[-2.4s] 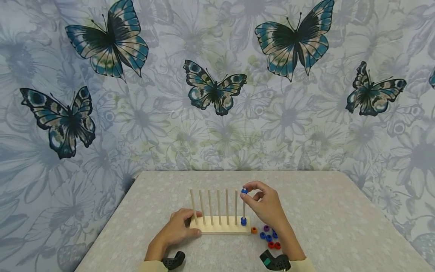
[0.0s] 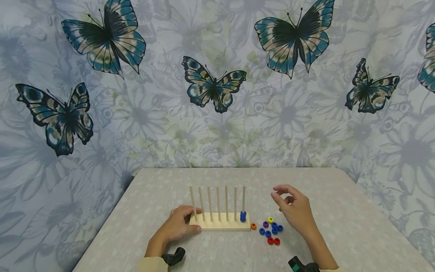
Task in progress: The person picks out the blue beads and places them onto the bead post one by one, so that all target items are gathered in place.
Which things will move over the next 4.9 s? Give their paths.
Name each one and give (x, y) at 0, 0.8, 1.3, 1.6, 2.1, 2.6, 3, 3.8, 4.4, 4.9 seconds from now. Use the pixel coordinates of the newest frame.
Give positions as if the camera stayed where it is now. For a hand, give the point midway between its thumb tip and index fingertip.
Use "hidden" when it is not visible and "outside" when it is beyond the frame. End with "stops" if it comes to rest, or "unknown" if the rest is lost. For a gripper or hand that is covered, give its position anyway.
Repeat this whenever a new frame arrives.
right hand: (266, 191) (273, 207) (271, 214) (271, 217) (271, 220) (270, 225) (271, 228) (271, 228) (272, 227) (273, 220)

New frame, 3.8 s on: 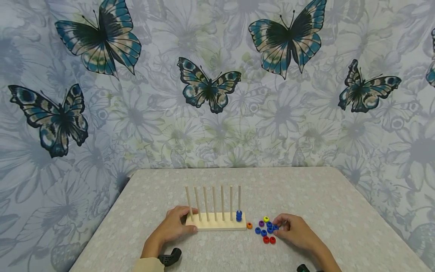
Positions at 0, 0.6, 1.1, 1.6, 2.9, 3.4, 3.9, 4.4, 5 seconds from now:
blue bead: (275, 227) (276, 226) (276, 221) (271, 205) (246, 179) (245, 180) (243, 181) (242, 181) (240, 184)
right hand: (267, 228) (268, 227) (269, 220) (263, 207) (239, 181) (237, 181) (235, 182) (234, 183) (232, 186)

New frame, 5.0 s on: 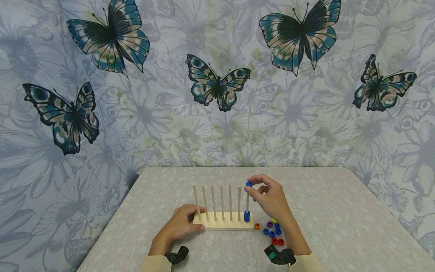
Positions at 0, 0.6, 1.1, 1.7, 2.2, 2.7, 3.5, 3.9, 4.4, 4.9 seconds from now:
blue bead: (249, 184) (249, 186) (248, 187) (248, 187) (247, 211) stops
right hand: (241, 186) (240, 186) (240, 188) (239, 188) (240, 188) (246, 187) (263, 192) (269, 197) (273, 205) (274, 212)

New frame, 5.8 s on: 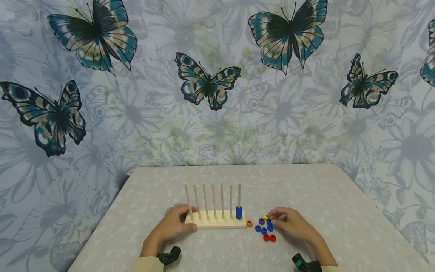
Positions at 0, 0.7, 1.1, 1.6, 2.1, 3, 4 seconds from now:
blue bead: (269, 222) (269, 222) (269, 222) (269, 222) (269, 222) (269, 217) (261, 194)
right hand: (263, 219) (262, 223) (261, 223) (261, 223) (261, 222) (261, 217) (253, 195)

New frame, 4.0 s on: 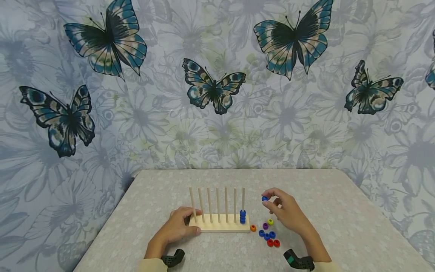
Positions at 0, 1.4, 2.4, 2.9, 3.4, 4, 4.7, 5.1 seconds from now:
blue bead: (265, 199) (251, 182) (244, 185) (244, 187) (244, 188) (244, 189) (243, 210) (243, 210)
right hand: (257, 199) (243, 183) (236, 186) stops

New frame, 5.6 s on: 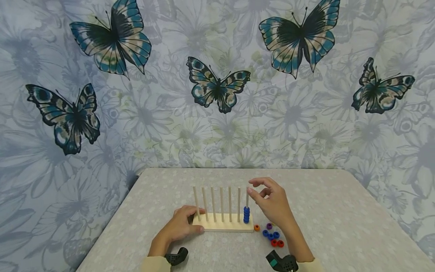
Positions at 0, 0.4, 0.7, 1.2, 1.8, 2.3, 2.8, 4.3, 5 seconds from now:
right hand: (243, 187) (246, 187) (252, 189) (261, 197) (269, 213) (270, 223) (270, 229) (269, 233) (269, 234)

